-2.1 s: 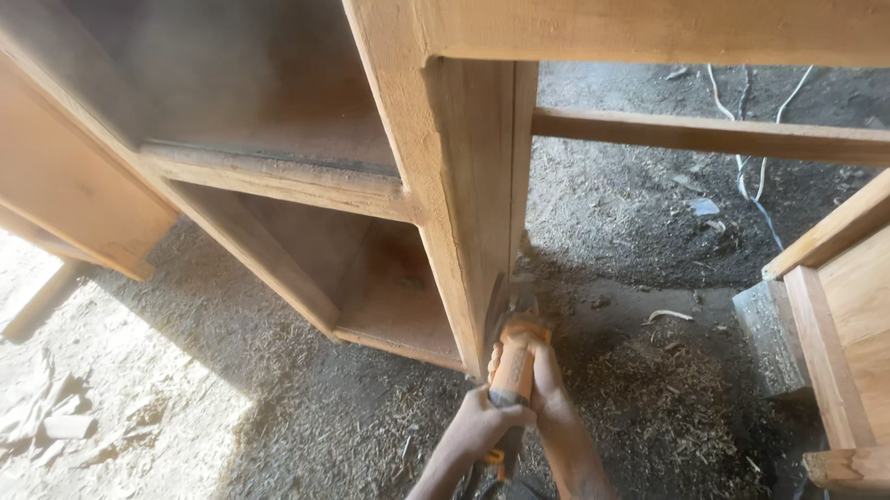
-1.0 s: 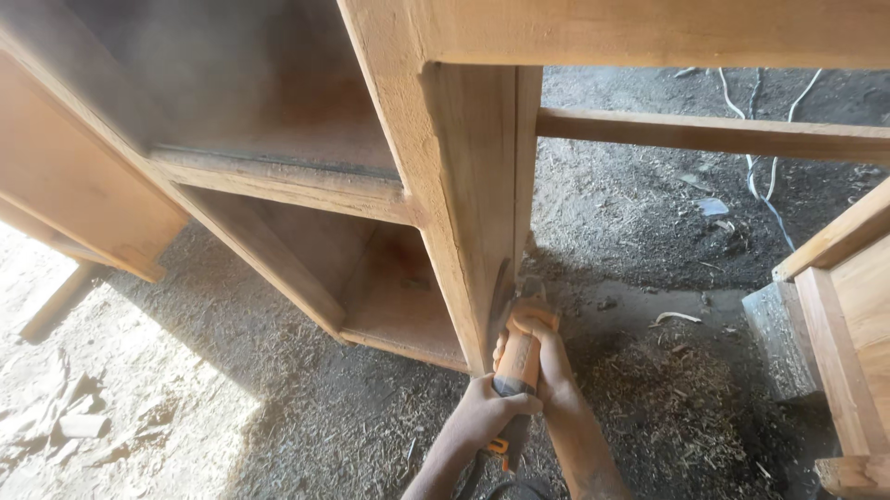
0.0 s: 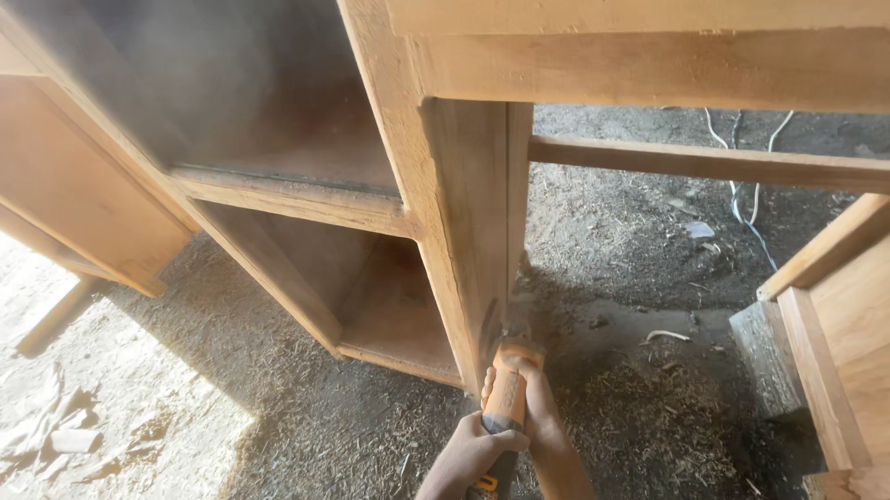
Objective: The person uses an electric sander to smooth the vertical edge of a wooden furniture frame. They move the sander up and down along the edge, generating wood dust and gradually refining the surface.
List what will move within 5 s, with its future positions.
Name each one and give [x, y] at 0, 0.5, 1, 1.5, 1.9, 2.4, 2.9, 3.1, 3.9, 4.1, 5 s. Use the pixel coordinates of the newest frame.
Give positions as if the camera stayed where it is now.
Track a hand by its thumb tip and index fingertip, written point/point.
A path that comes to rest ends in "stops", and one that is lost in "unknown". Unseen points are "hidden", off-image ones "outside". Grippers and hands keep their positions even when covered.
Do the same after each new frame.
orange electric sander: [508, 393] [510, 398] [506, 376] [496, 337] [498, 301] [485, 277] [491, 285] [493, 316] [483, 270] [478, 292] [496, 329]
left hand: [524, 439]/[515, 431] [521, 450]/[512, 437] [523, 434]/[516, 416] [516, 405]/[505, 399] [526, 393]/[500, 368] [523, 380]/[498, 347] [523, 383]/[502, 352] [530, 394]/[514, 358] [507, 377]/[479, 340] [507, 390]/[483, 355] [518, 433]/[507, 403]
right hand: [508, 356]/[490, 368] [512, 362]/[493, 375] [509, 334]/[491, 346] [495, 287]/[486, 286] [489, 242]/[477, 246] [477, 205]/[466, 202] [482, 217]/[473, 213] [484, 243]/[472, 234] [473, 193]/[462, 187] [470, 228]/[463, 225] [498, 266]/[467, 280]

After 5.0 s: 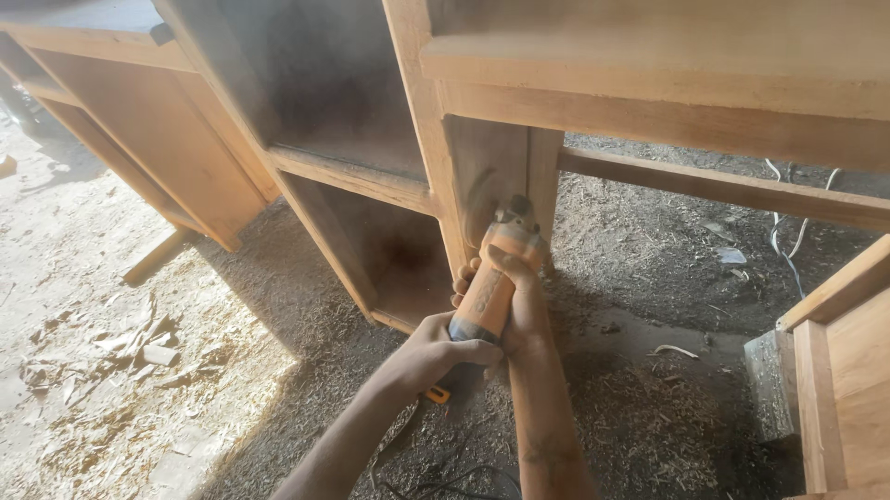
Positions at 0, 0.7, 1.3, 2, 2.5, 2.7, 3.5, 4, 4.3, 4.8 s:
orange electric sander: [489, 293] [489, 242] [491, 274] [494, 300] [496, 322] [494, 317] [498, 336] [567, 403] [552, 411] [520, 359]
left hand: [490, 357]/[492, 346] [496, 312]/[486, 293] [497, 339]/[493, 326] [498, 360]/[495, 349] [499, 377]/[494, 370] [498, 375]/[493, 366] [508, 390]/[500, 380] [499, 229]/[481, 169] [456, 313]/[467, 285] [497, 368]/[498, 402]
right hand: [495, 250]/[476, 260] [492, 187]/[484, 174] [489, 226]/[480, 236] [493, 259]/[485, 267] [496, 286]/[486, 294] [493, 282]/[483, 288] [498, 305]/[487, 305] [587, 371]/[562, 362] [570, 376]/[548, 373] [532, 325]/[517, 307]

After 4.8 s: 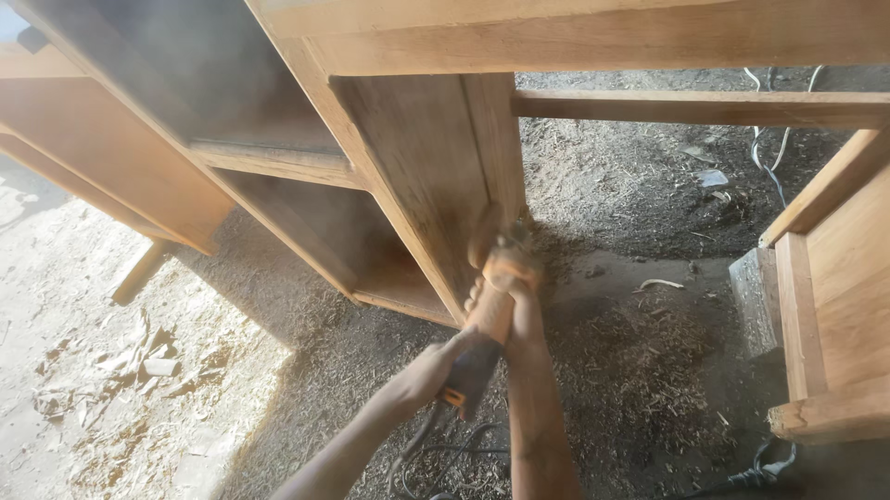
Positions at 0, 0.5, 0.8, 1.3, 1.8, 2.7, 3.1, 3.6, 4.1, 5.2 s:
orange electric sander: [491, 315] [409, 215] [397, 204] [405, 223] [423, 257] [431, 247] [425, 256] [458, 309] [460, 304] [484, 343]
left hand: [468, 328]/[478, 362] [431, 298]/[420, 285] [420, 285]/[412, 271] [425, 298]/[421, 287] [435, 327]/[430, 312] [446, 324]/[442, 304] [443, 326]/[439, 309] [467, 371]/[464, 358] [474, 365]/[469, 349] [489, 397]/[483, 389]
right hand: [495, 278]/[481, 263] [402, 160]/[394, 162] [388, 139]/[385, 143] [388, 165]/[390, 158] [410, 211]/[406, 212] [416, 200]/[414, 188] [410, 210]/[409, 203] [455, 272]/[447, 280] [460, 271]/[452, 267] [485, 318]/[474, 320]

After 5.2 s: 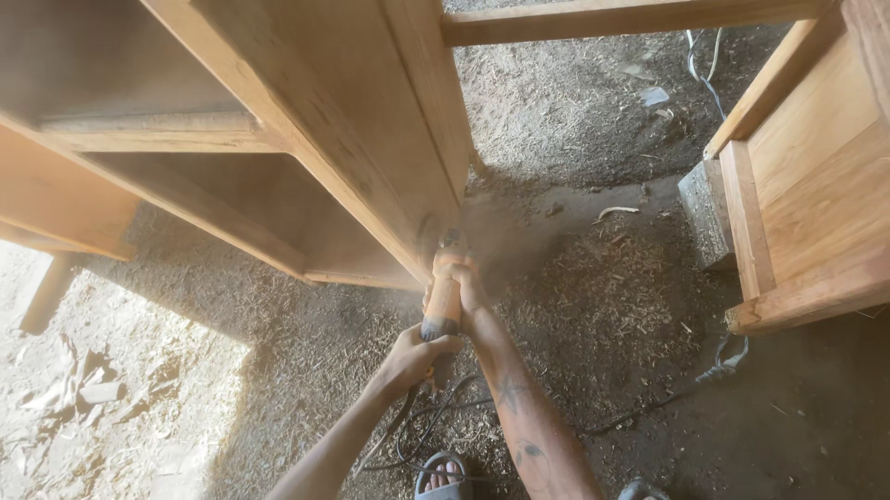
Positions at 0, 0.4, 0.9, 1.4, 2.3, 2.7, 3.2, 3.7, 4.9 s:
orange electric sander: [445, 296] [433, 277] [443, 320] [444, 313] [462, 343] [456, 332] [476, 336] [487, 331] [475, 334]
left hand: [457, 349]/[450, 342] [446, 339]/[439, 323] [453, 372]/[447, 362] [454, 365]/[447, 356] [474, 378]/[467, 381] [468, 374]/[459, 373] [489, 361]/[485, 369] [496, 361]/[493, 365] [486, 365]/[479, 362]
right hand: [442, 270]/[432, 273] [431, 245]/[418, 244] [441, 294]/[431, 294] [442, 285]/[430, 288] [459, 314]/[447, 321] [454, 302]/[440, 307] [480, 310]/[467, 310] [482, 305]/[477, 309] [473, 309]/[463, 318]

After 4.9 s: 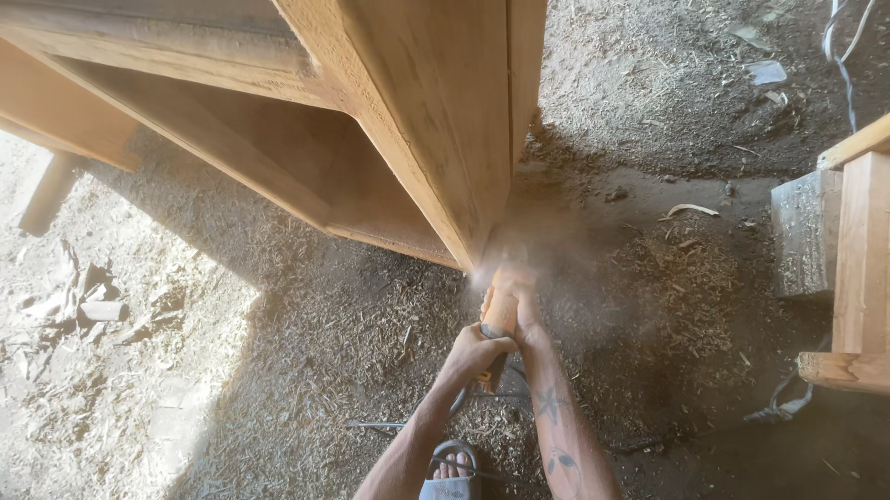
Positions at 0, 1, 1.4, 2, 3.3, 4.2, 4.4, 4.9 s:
orange electric sander: [502, 308] [498, 299] [492, 290] [459, 280] [461, 289] [446, 287] [440, 273] [439, 258]
left hand: [513, 347]/[502, 338] [509, 350]/[493, 334] [505, 353]/[486, 331] [473, 354]/[466, 336] [472, 350]/[466, 334] [465, 354]/[454, 329] [460, 353]/[450, 324] [464, 342]/[449, 306]
right hand: [504, 281]/[490, 287] [500, 273]/[484, 275] [490, 263]/[477, 261] [471, 246]/[460, 237] [467, 237]/[458, 232] [445, 236]/[434, 221] [442, 221]/[432, 208] [442, 205]/[438, 186]

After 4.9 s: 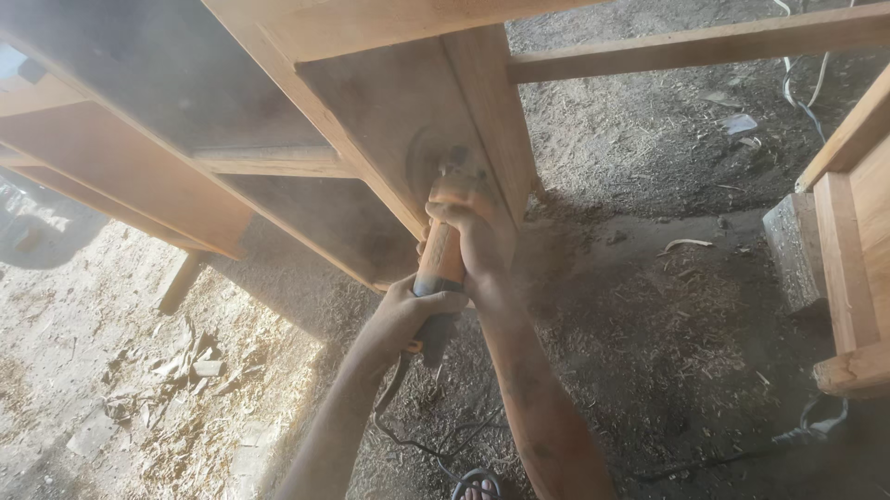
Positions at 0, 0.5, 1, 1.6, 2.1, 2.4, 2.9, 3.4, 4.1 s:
orange electric sander: [442, 251] [455, 277] [448, 279] [450, 269] [448, 266] [444, 260] [449, 257] [447, 261] [437, 269]
left hand: [461, 306]/[457, 293] [471, 313]/[470, 303] [461, 323]/[457, 314] [461, 315]/[457, 309] [461, 313]/[458, 306] [458, 311]/[454, 300] [461, 303]/[456, 293] [458, 311]/[455, 301] [454, 320]/[451, 310]
right hand: [438, 212]/[441, 207] [452, 232]/[454, 220] [443, 235]/[440, 236] [447, 229]/[450, 220] [445, 226]/[445, 220] [437, 217]/[433, 217] [439, 212]/[437, 208] [441, 217]/[438, 216] [432, 227]/[430, 220]

